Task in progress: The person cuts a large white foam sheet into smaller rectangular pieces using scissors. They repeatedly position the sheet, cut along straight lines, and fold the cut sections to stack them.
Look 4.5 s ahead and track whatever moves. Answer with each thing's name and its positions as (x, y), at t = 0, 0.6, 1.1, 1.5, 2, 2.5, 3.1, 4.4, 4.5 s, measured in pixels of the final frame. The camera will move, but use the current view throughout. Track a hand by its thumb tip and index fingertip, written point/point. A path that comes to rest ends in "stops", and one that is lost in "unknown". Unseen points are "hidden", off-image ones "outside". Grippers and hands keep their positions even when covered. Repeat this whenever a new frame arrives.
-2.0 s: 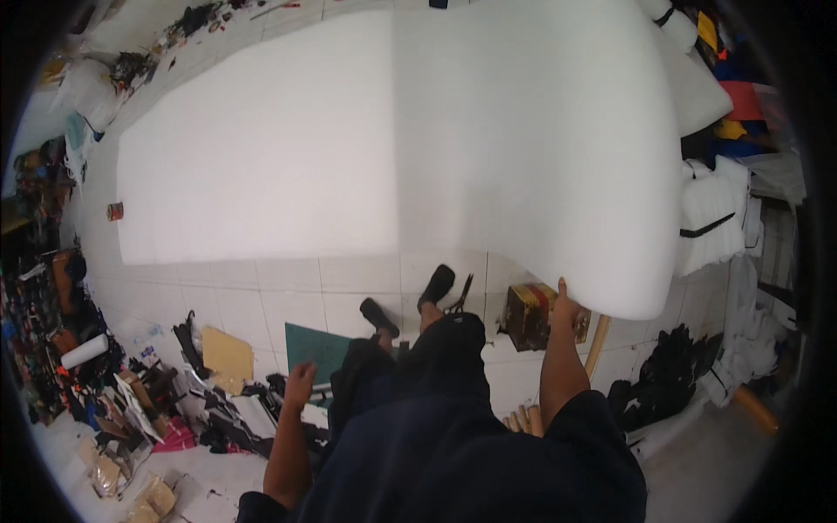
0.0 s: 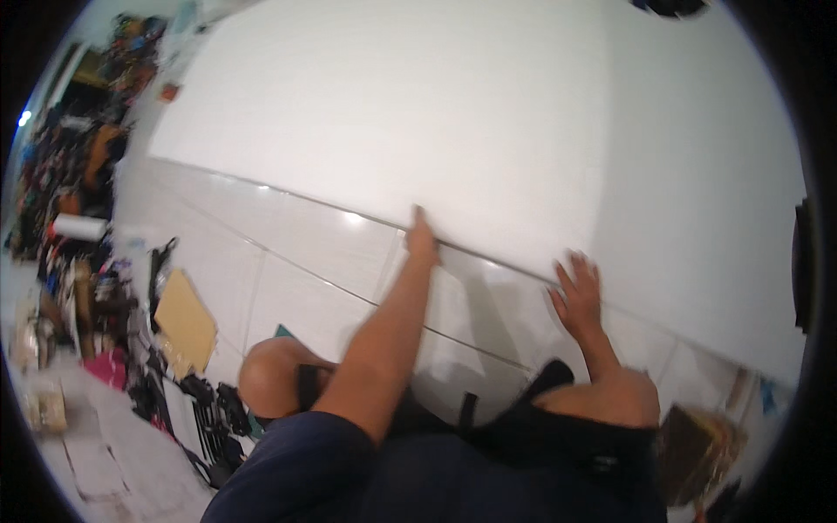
long white foam sheet: (615, 170) (601, 130) (698, 212) stops
rectangular white foam piece: (379, 111) (359, 104) (404, 92) stops
large black scissors: (629, 397) (629, 397) (629, 397) (623, 387) (618, 368) (595, 328) (573, 311) (587, 249) (589, 246)
left hand: (405, 203)/(409, 224) (409, 205)/(406, 226) (510, 229)/(503, 186) (542, 258)/(541, 210) (547, 279)/(564, 245) (544, 284)/(561, 246) (548, 284)/(558, 248) stops
right hand: (550, 287)/(553, 265) (555, 287)/(559, 262) (603, 353)/(620, 348) (599, 420)/(585, 417) (559, 418)/(562, 403) (560, 401)/(563, 375) (533, 341)/(541, 337) (559, 268)/(557, 291) (559, 265)/(557, 290)

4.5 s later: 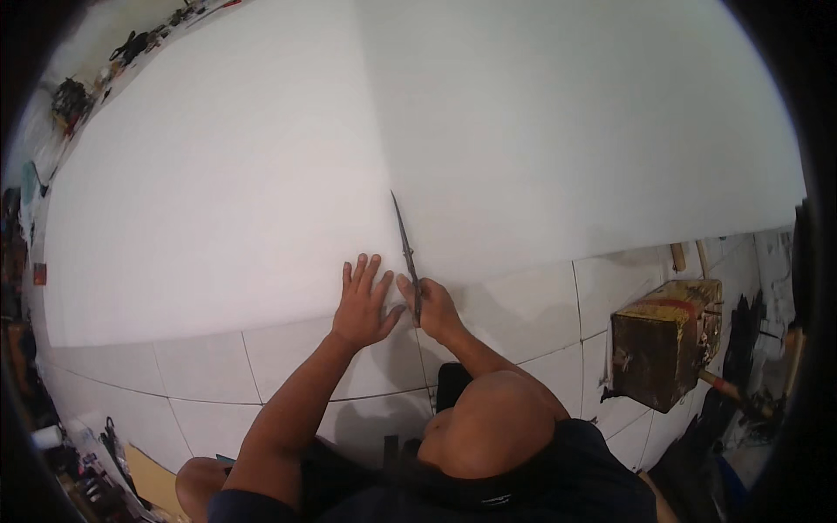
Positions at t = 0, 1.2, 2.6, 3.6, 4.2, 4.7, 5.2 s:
large black scissors: (408, 256) (398, 214) (381, 112) (369, 91) (358, 39) (357, 29) (350, 19)
left hand: (398, 308)/(390, 273) (391, 314)/(388, 274) (395, 283)/(372, 243) (356, 173)/(326, 155) (350, 170)/(319, 155) (328, 52)/(311, 44) (326, 90)/(309, 77)
right hand: (400, 283)/(416, 303) (385, 227)/(397, 261) (368, 122)/(378, 147) (366, 123)/(380, 140) (349, 61)/(361, 87) (350, 55)/(362, 71) (347, 38)/(356, 56)

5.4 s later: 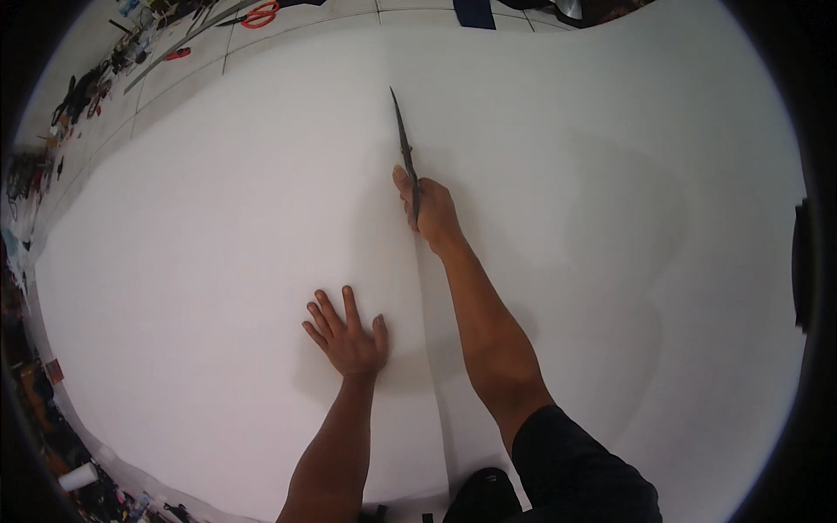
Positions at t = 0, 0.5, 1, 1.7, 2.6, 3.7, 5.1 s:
rectangular white foam piece: (229, 275) (229, 275) (229, 275) (229, 275) (229, 275) outside (226, 259)
large black scissors: (407, 154) (417, 295) (450, 341) (507, 492) outside hidden hidden
left hand: (376, 321)/(343, 292) (375, 408)/(348, 383) (391, 444)/(366, 422) (395, 428)/(361, 404) outside outside outside
right hand: (396, 175)/(409, 204) (409, 266)/(417, 293) (427, 256)/(437, 284) outside outside outside outside

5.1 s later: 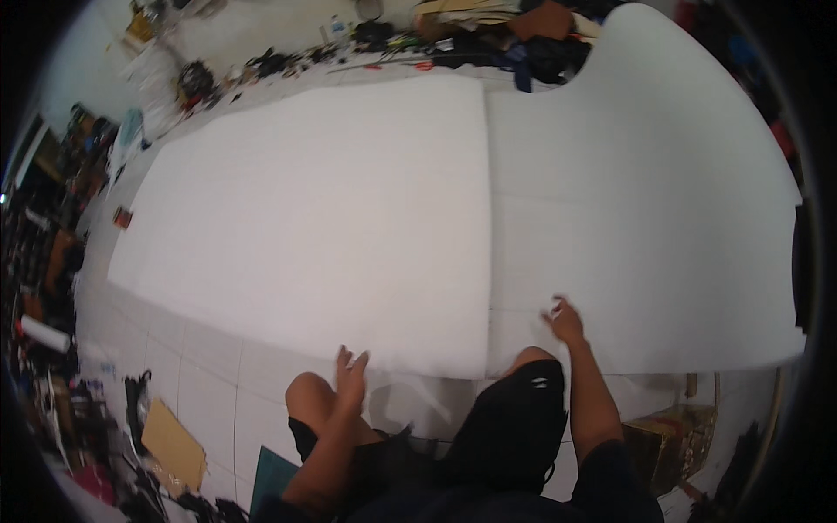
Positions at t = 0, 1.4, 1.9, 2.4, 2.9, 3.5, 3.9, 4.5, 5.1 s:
long white foam sheet: (647, 222) (683, 81) (603, 83) (502, 42) (312, 53) (164, 133) (125, 156) (108, 179) (105, 167)
left hand: (366, 358)/(348, 356) outside/(351, 39) (111, 166)/(156, 107) (48, 329)/(55, 333) (81, 426)/(85, 433) (39, 344)/(41, 346) (49, 309)/(52, 313) (58, 228)/(60, 230) (79, 194)/(83, 195)
right hand: (537, 322)/(550, 303) (512, 203)/(449, 16) (264, 78)/(315, 71) (235, 89)/(260, 95) (149, 121)/(161, 121) (107, 156)/(115, 156) (95, 166)/(101, 165) (92, 183)/(97, 181) (86, 196)/(90, 196)

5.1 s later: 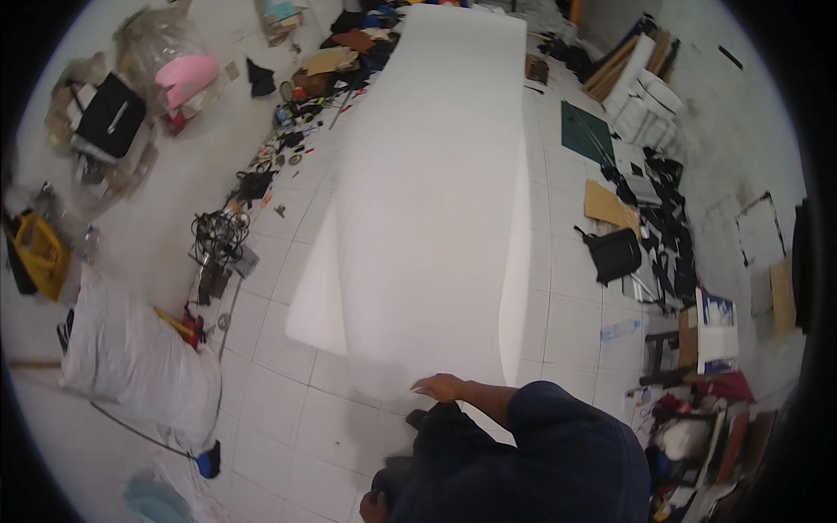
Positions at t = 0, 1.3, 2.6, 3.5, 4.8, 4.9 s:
long white foam sheet: (438, 196) (424, 265) (414, 300) (435, 302) (444, 308) (440, 318)
round orange tin can: (422, 356) (422, 356) (414, 383) stops
left hand: (383, 491)/(377, 489) (339, 325)/(327, 323) (372, 337)/(361, 332) (370, 341)/(355, 338) (352, 355)/(338, 346) (372, 363)/(368, 344)
right hand: (421, 390)/(417, 386) (469, 364)/(470, 360) (415, 383)/(425, 382) (445, 378)/(455, 376) (511, 376)/(525, 379) (517, 378)/(531, 381)

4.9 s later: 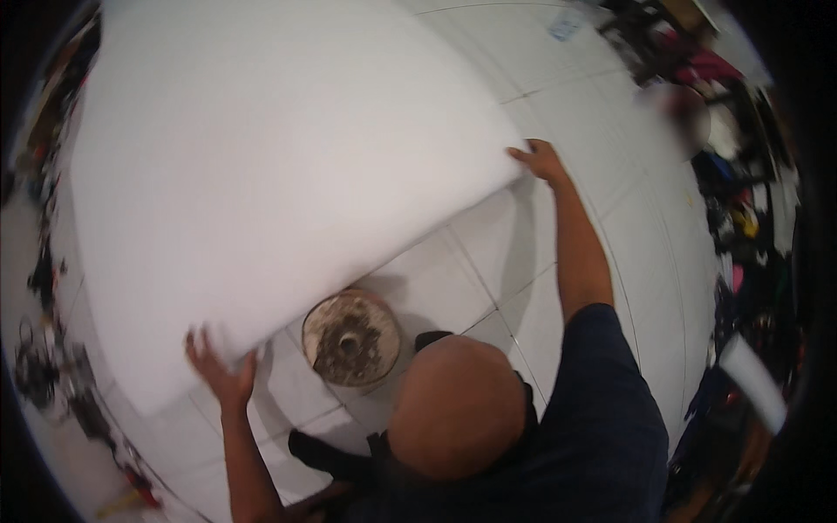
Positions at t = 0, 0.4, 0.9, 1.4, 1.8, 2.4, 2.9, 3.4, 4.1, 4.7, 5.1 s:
long white foam sheet: (281, 157) (259, 188) (262, 185) (204, 41) stops
round orange tin can: (351, 339) (351, 339) (351, 339) (351, 339) (348, 341) (269, 269) (271, 243) (262, 246) stops
left hand: (249, 352)/(204, 330) (261, 344)/(234, 316) (269, 339)/(238, 313) (267, 342)/(239, 315) (273, 337)/(245, 308) (274, 337)/(245, 308) (276, 360)/(255, 341) outside (443, 385)/(368, 405) unknown
right hand: (507, 152)/(526, 145) (507, 147)/(523, 145) (512, 146)/(528, 150) (407, 258)/(409, 221) (354, 352)/(367, 339) (252, 278)/(267, 266) (276, 296)/(279, 240) (651, 442)/(649, 439) (747, 182)/(735, 189) (699, 127)/(703, 140) outside

